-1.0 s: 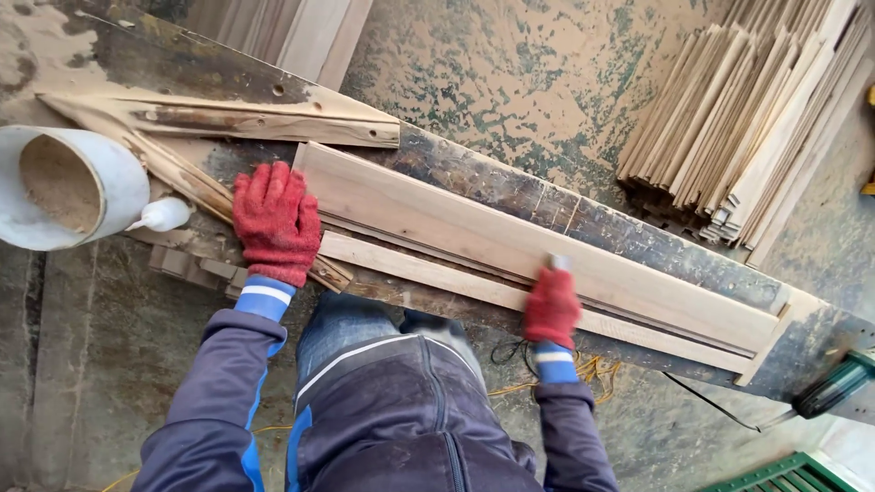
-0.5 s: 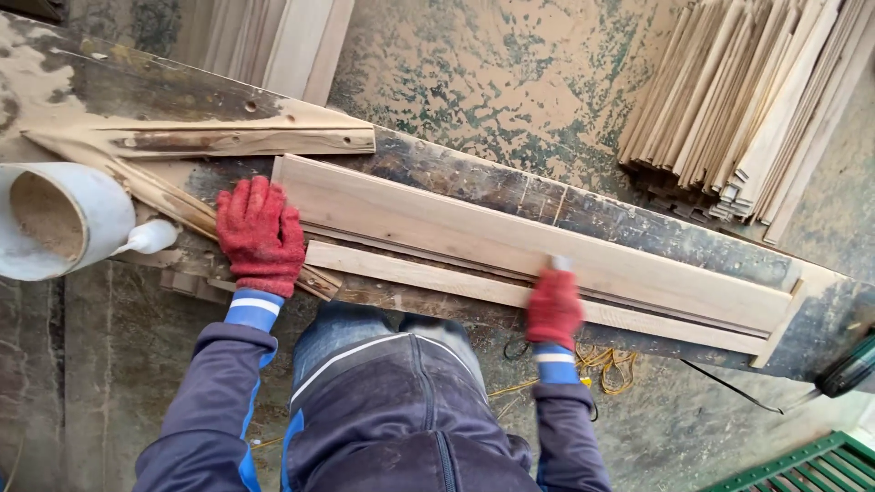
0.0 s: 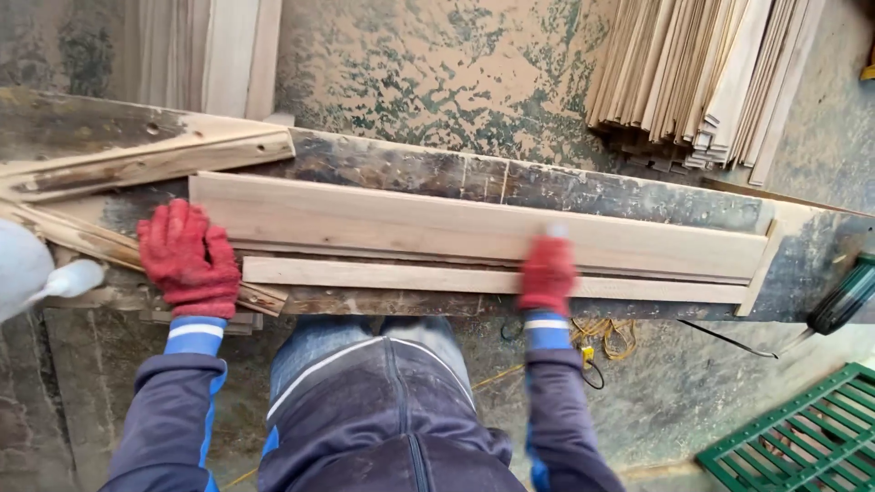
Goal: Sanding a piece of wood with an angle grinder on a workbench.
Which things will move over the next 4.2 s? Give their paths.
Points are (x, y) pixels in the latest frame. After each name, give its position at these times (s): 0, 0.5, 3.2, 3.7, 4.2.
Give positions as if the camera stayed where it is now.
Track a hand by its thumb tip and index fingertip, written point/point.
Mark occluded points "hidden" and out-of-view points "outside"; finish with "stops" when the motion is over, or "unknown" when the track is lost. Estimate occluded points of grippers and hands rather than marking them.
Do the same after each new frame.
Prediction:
small grey sanding block: (556, 232) (461, 223) hidden hidden hidden
left hand: (217, 224)/(207, 211) (223, 227)/(212, 212) (184, 246)/(174, 226) (138, 275)/(136, 237) (135, 266)/(153, 229)
right hand: (540, 243)/(544, 230) (466, 236)/(469, 231) (250, 304)/(229, 249) (269, 295)/(256, 235) (254, 241)/(248, 186)

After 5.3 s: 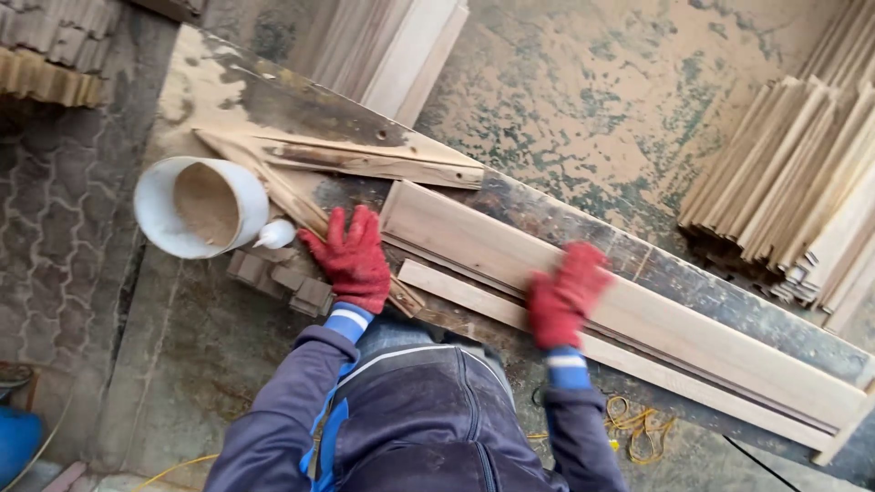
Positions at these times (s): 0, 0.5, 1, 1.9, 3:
left hand: (307, 244)/(342, 218) (311, 240)/(337, 213) (377, 236)/(375, 214) (365, 232)/(350, 204) (491, 290)/(467, 258)
right hand: (538, 277)/(579, 247) (554, 310)/(585, 283) (369, 233)/(377, 183) (511, 308)/(538, 265) (622, 312)/(661, 282)

